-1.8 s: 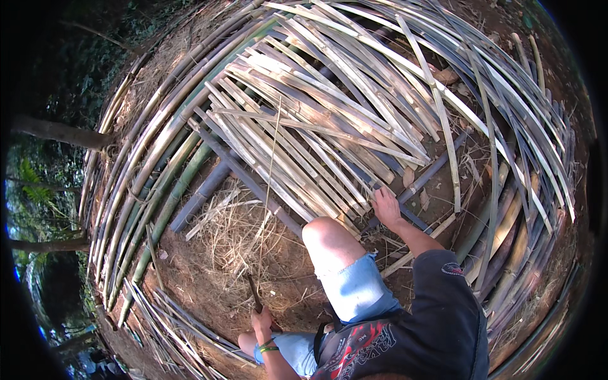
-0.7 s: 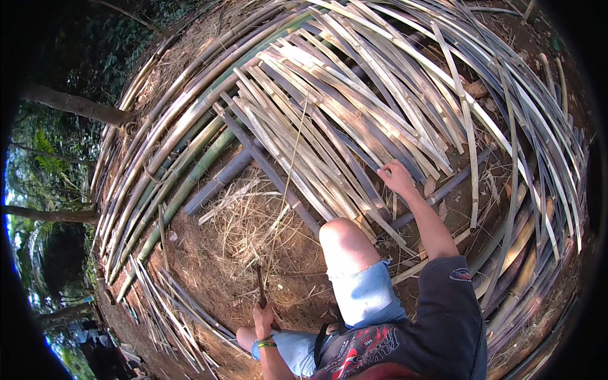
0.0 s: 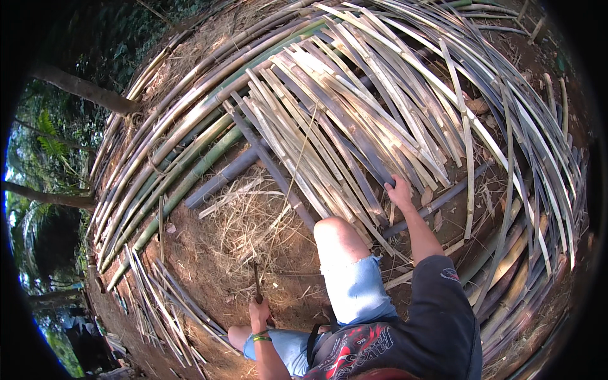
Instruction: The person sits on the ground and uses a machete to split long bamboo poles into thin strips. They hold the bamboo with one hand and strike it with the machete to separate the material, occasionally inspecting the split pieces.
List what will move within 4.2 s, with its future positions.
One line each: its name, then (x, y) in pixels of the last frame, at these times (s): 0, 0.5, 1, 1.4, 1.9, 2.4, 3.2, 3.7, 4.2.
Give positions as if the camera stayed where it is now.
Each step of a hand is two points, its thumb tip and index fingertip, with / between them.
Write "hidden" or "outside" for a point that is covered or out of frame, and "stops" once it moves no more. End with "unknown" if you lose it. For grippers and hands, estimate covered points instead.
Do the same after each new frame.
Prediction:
grey-backed bamboo strip: (346, 128) (301, 110) (301, 155) (301, 155) (301, 155) hidden hidden hidden hidden
tan bamboo strip: hidden hidden hidden hidden (351, 115) (349, 115) (430, 107) (467, 124) (470, 140)
right hand: (387, 184)/(392, 177) (350, 190)/(354, 187) (395, 173)/(404, 162) (415, 168)/(422, 154) (395, 170)/(397, 165) (389, 177)/(392, 167) (446, 194)/(452, 202) (461, 203)/(474, 194) (426, 184)/(435, 171)

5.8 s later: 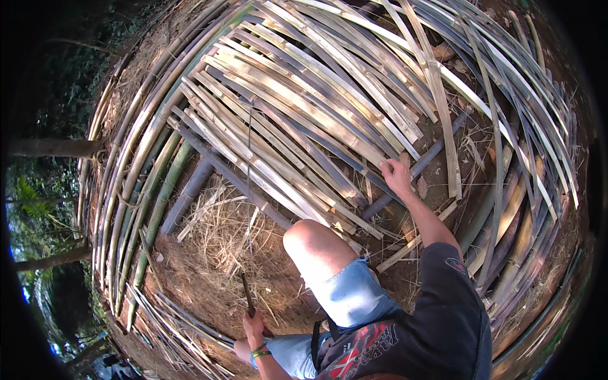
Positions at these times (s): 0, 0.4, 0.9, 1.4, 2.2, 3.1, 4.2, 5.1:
wide pale bamboo strip: (304, 106) (295, 91) (396, 80) (449, 83) (445, 89) stops
slim green-backed bamboo strip: hidden hidden hidden hidden (348, 82) (310, 94) (210, 153) (252, 123)
right hand: (382, 162)/(386, 162) (380, 171)/(378, 175) (420, 167)/(414, 173) (460, 173)/(469, 174) (406, 149)/(410, 144) (356, 175)/(363, 170) (290, 247)/(299, 237) (366, 148)/(375, 136)

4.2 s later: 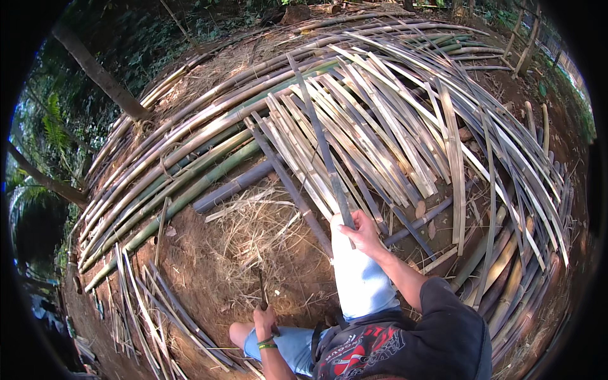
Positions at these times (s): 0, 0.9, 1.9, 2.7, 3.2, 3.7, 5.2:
slim green-backed bamboo strip: (319, 135) (340, 139) stops
brownish bamboo strip: hidden (375, 135) (370, 137) (320, 141) (317, 147) (326, 157) (326, 157)
speckled cream bamboo strip: hidden hidden hidden hidden (393, 133) (390, 123) (343, 163)
right hand: (340, 227)/(348, 222) (396, 191)/(404, 185) (393, 200)/(402, 192) (353, 214)/(355, 216) (344, 195)/(347, 195) (407, 187)/(413, 179) (408, 184)/(414, 177)

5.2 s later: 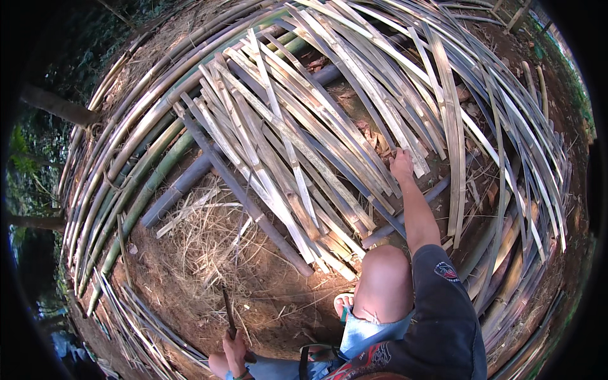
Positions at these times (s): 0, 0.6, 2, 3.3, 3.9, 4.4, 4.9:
wide purple-grey bamboo strip: (369, 85) (376, 91) (316, 108) (323, 121) stops
cream bamboo strip: hidden hidden (327, 104) (317, 91) (318, 98) (328, 105) (328, 105)
narrow beige bamboo strip: hidden hidden hidden (371, 78) (371, 78) (375, 80) (351, 90)
right hand: (391, 159)/(398, 149) (398, 161)/(404, 151) (359, 168)/(366, 157) (372, 159)/(376, 152) (369, 155)/(371, 153) (405, 151)/(409, 140) (382, 153)/(389, 145)

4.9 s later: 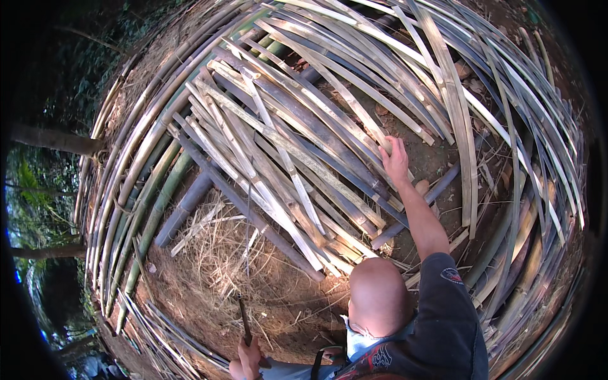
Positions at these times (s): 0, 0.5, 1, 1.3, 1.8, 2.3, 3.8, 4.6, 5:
narrow beige bamboo strip: (339, 85) (328, 102) (328, 102) (328, 102) (328, 102) (312, 104) (330, 111) stops
reddish-backed bamboo strip: (352, 78) (352, 78) (334, 91) (320, 90) (302, 133) stops
right hand: (382, 148)/(388, 138) (397, 133)/(407, 119) (392, 146)/(397, 135) (371, 160)/(380, 147) (365, 157)/(370, 148) (386, 166)/(389, 166) (364, 189)/(375, 184) (407, 128)/(414, 108) (404, 118)/(411, 105)

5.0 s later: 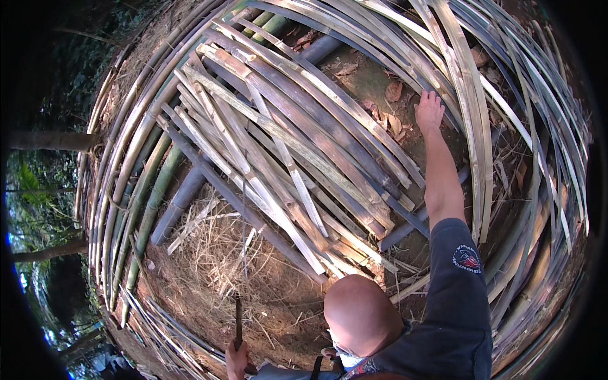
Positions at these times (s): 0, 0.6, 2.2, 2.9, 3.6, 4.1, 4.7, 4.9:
thin tan bamboo strip: (369, 40) (342, 60) (312, 78) (312, 78) hidden hidden hidden hidden
narrow dark bamboo strip: hidden hidden (324, 77) (313, 98) hidden hidden hidden hidden
broad straw-colored bamboo strip: hidden hidden hidden (293, 107) (161, 250) (201, 332) (209, 321) (207, 321)
left hand: (244, 343)/(243, 345) (242, 343)/(241, 345) (247, 342)/(246, 344) (260, 335)/(258, 333) (258, 342)/(247, 332) (246, 356)/(258, 349) (252, 353)/(260, 352) (248, 357)/(256, 355)
right hand: (418, 106)/(425, 92) (398, 121)/(402, 121) (385, 168)/(394, 144) (371, 183)/(377, 172) (264, 321)/(266, 316) (235, 353)/(239, 342) (265, 343)/(266, 348) (261, 340)/(261, 346)

